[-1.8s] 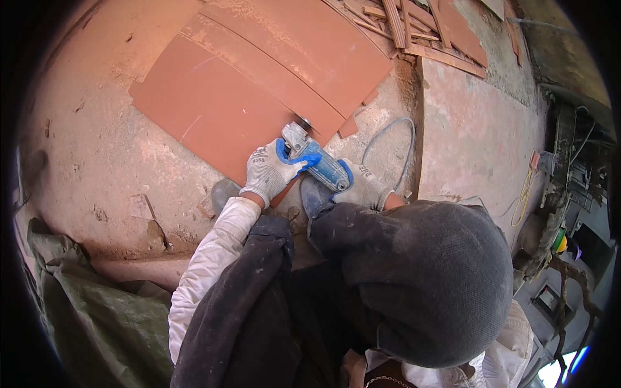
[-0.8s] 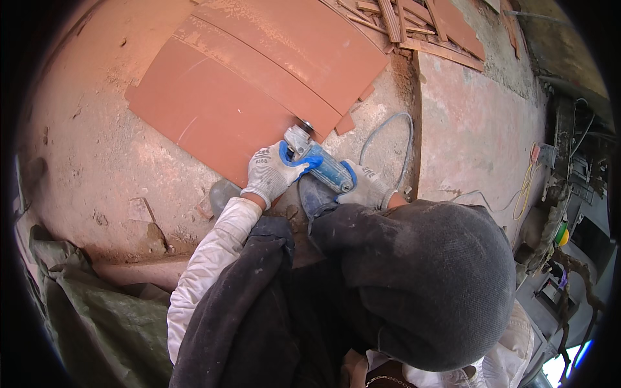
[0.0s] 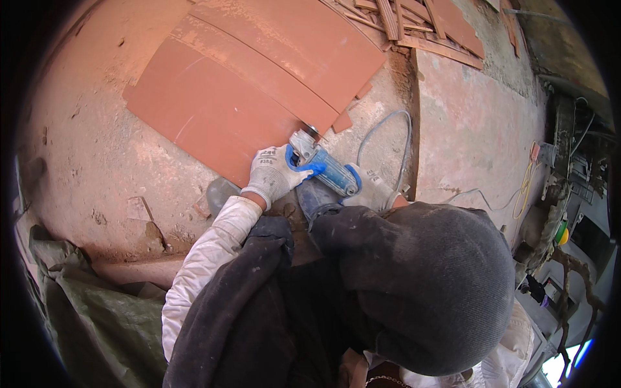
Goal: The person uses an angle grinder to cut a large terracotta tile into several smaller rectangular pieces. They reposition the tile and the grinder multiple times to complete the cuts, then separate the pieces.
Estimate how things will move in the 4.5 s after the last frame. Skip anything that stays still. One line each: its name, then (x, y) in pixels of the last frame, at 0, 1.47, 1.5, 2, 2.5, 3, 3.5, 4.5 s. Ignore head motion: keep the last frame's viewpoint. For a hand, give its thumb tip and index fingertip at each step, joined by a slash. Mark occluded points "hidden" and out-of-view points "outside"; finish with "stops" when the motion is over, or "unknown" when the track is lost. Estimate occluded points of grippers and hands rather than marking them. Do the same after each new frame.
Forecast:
blue angle grinder: (323, 165) (325, 173) (325, 173) (325, 171) (346, 189) (375, 169) (361, 161) (235, 121)
terracotta tile piece with chalk marks: (213, 116) (213, 116) (213, 116) (213, 116) (212, 124) (214, 116) (213, 116) (245, 112)
left hand: (317, 168)/(299, 156) (320, 180)/(299, 166) (320, 180)/(299, 166) (318, 177)/(296, 167) (316, 185)/(289, 171) (291, 194)/(274, 171) (288, 186)/(274, 172) (245, 131)/(259, 114)
right hand: (343, 202)/(345, 177) (342, 209)/(340, 184) (342, 209)/(340, 184) (338, 204)/(339, 185) (356, 214)/(356, 191) (371, 213)/(379, 180) (360, 207)/(366, 174) (267, 184)/(279, 125)

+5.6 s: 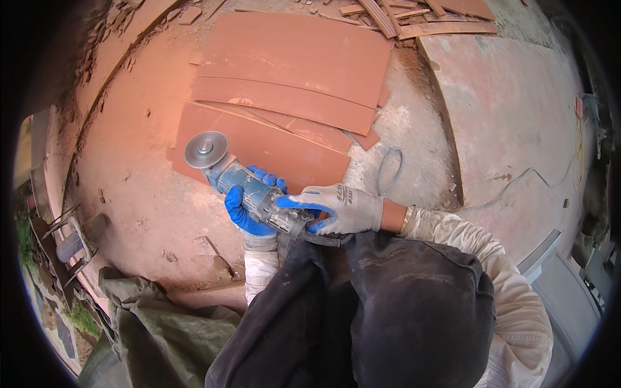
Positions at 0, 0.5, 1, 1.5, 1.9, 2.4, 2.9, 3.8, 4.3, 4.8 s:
blue angle grinder: (243, 187) (242, 182) (262, 177) (425, 94) (483, 82) (482, 85) (482, 91) stops
terracotta tile piece with chalk marks: (262, 157) (262, 157) (262, 157) (262, 157) (243, 166) (236, 165) (222, 175) (155, 203) (155, 217) (175, 195)
left hand: (231, 191)/(250, 167) (229, 188)/(250, 169) (253, 179)/(268, 158) (257, 158)/(240, 156) (247, 182)/(247, 183) (237, 194)/(237, 182) (228, 211)/(239, 192) (186, 210)/(197, 186) (172, 220)/(182, 200) (181, 223)/(186, 206)
right hand: (314, 230)/(282, 197) (313, 222)/(280, 224) (319, 223)/(299, 179) (411, 147)/(428, 126) (467, 104)/(478, 104) (464, 105)/(484, 104) (303, 188)/(304, 160) (195, 222)/(193, 197) (165, 221)/(172, 209) (211, 194)/(206, 194)

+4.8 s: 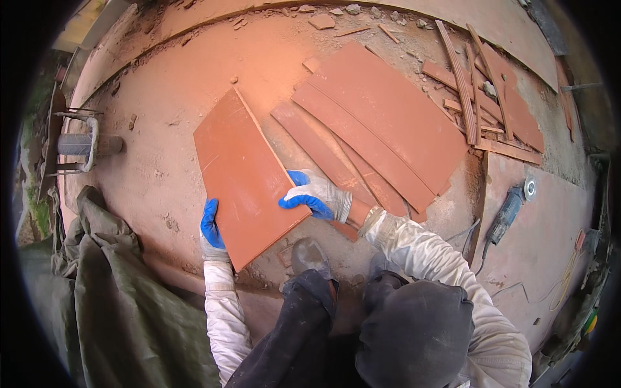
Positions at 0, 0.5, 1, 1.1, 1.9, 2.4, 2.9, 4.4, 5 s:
large terracotta tile: (386, 114) (386, 114) (383, 113) (383, 113) (368, 158) (373, 161) (369, 163) (374, 163) (374, 156)
long terracotta tile strip: (362, 145) (362, 145) (357, 149) (358, 149) (322, 170) (321, 169) (321, 174) (325, 178) (322, 173)
left hand: (212, 201)/(223, 188) (231, 205)/(230, 194) (221, 192)/(213, 192) (234, 181)/(225, 180) (338, 194)/(307, 175) (330, 198)/(331, 184) (331, 201)/(334, 191) (340, 201)/(341, 199) (340, 206)/(342, 204)
right hand: (283, 198)/(271, 194) (322, 211)/(328, 195) (446, 145)/(467, 147) (444, 145)/(463, 147) (434, 213)/(429, 218) (424, 214)/(421, 219) (413, 205)/(419, 203) (342, 154)/(342, 119) (338, 148)/(334, 120)

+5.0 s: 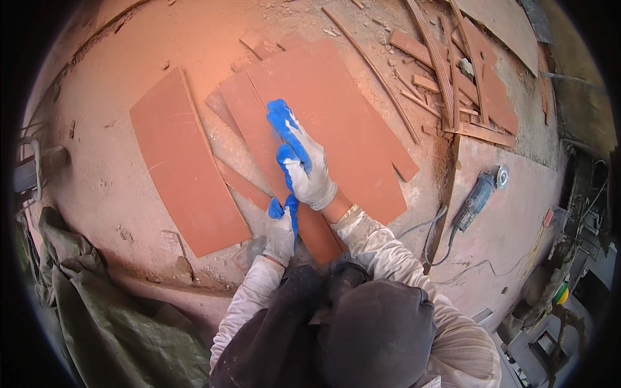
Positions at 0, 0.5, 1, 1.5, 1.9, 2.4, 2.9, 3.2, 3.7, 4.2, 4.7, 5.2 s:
large terracotta tile: (328, 136) (320, 122) (321, 121) (317, 120) (334, 138) stops
long terracotta tile strip: (269, 160) (272, 163) (273, 162) (273, 164) (271, 167) (277, 152) (400, 81) (401, 81) (403, 65) stops
left hand: (291, 198)/(293, 194) (295, 197)/(297, 198) (294, 196)/(296, 197) (296, 198)/(295, 200) (291, 191)/(290, 199) (300, 185)/(300, 179) (324, 210)/(321, 197) (303, 210)/(300, 197) (191, 208)/(162, 212) (197, 206)/(164, 210) (200, 199)/(165, 201) (211, 222)/(179, 223)
right hand: (280, 151)/(275, 112) (317, 151)/(312, 169) (303, 144)/(305, 153) (316, 137)/(316, 156) (311, 117)/(315, 132) (321, 239)/(338, 200) (399, 159)/(420, 139) (399, 135)/(421, 122) (418, 120)/(443, 105) (388, 199)/(404, 188) (392, 200)/(410, 187) (275, 233)/(272, 206)

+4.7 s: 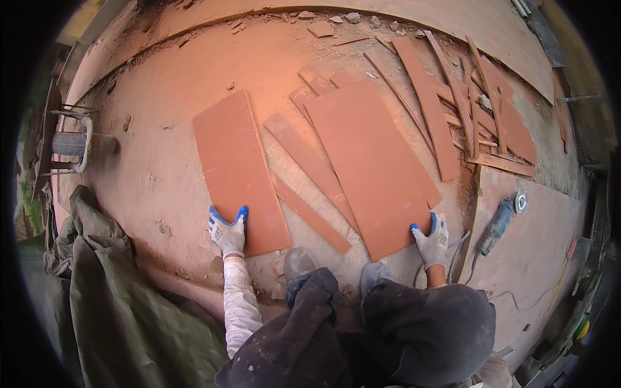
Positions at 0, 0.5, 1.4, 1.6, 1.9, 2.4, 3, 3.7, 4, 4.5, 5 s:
blue angle grinder: (501, 221) (501, 221) (501, 221) (501, 221) (501, 221) (501, 221) (496, 219) (487, 194) (444, 187) (435, 188) (434, 182)
terracotta tile piece with chalk marks: (238, 175) (238, 174) (267, 197) (275, 196) (272, 195) (262, 196) stops
left hand: (245, 209)/(210, 206) (251, 232)/(220, 228) (261, 244)/(265, 235) (267, 242)/(272, 234) (270, 243)/(269, 251) (262, 242)/(243, 233) (358, 251)/(361, 230) (446, 261)/(474, 215) (402, 253)/(430, 246) (408, 249)/(424, 239) (404, 250)/(429, 240)
right hand: (420, 227)/(436, 215) (312, 245)/(312, 222) (319, 207)/(315, 195) (325, 208)/(322, 194) (319, 225)/(325, 210) (311, 249)/(315, 234) (474, 225)/(493, 229) (493, 201)/(460, 169) (433, 219)/(421, 189) (419, 219)/(420, 189) (426, 215)/(420, 180)

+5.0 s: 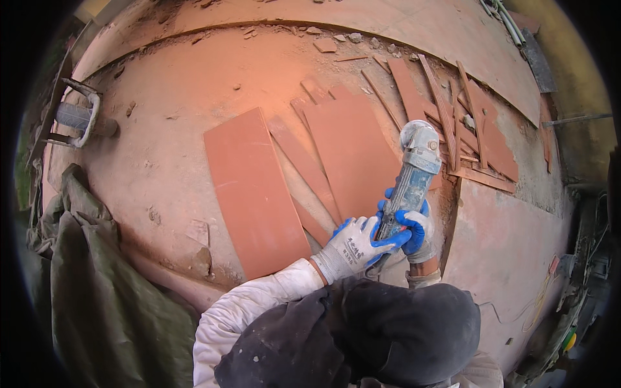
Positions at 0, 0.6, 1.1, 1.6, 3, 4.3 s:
blue angle grinder: (411, 182) (380, 193) (346, 215) (332, 194) (265, 193) (269, 202)
left hand: (381, 247)/(405, 237) (352, 266)/(382, 260) (336, 282)/(352, 265) (354, 262)/(332, 216) (262, 197)/(266, 199) (279, 200)/(279, 210)
right hand: (403, 212)/(399, 183) (380, 241)/(356, 191) (335, 240)/(329, 214) (341, 220)/(321, 185) (263, 235)/(278, 220) (274, 237)/(289, 214)

